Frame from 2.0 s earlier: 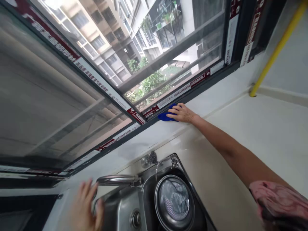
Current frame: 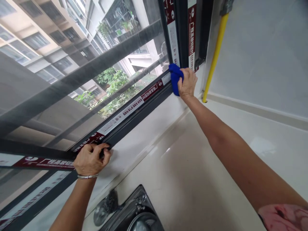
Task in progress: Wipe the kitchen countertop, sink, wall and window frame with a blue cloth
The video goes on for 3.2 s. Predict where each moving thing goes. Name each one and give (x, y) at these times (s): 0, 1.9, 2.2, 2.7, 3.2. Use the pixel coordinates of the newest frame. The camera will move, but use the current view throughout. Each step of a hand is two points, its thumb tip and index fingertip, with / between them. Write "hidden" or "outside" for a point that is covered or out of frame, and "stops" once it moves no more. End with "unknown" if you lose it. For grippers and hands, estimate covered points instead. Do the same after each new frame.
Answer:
blue cloth: (176, 78) (189, 59) (186, 62) (179, 136) outside
left hand: (105, 148)/(105, 145) (106, 149)/(105, 147) (105, 148)/(104, 146) (108, 157)/(114, 153) outside
right hand: (179, 78)/(178, 71) (182, 61)/(181, 58) (182, 67)/(179, 72) (177, 130)/(179, 132) outside

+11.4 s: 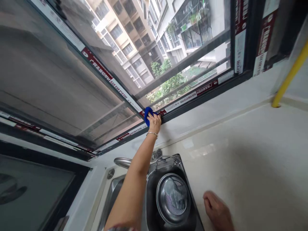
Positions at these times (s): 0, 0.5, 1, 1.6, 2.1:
blue cloth: (149, 116) (169, 129) (160, 163) (143, 226) outside
left hand: (158, 120)/(158, 119) (164, 134)/(165, 125) unknown
right hand: (207, 198)/(205, 202) (206, 196)/(205, 199) (195, 204)/(192, 199) (159, 227)/(162, 207) outside/(161, 213)

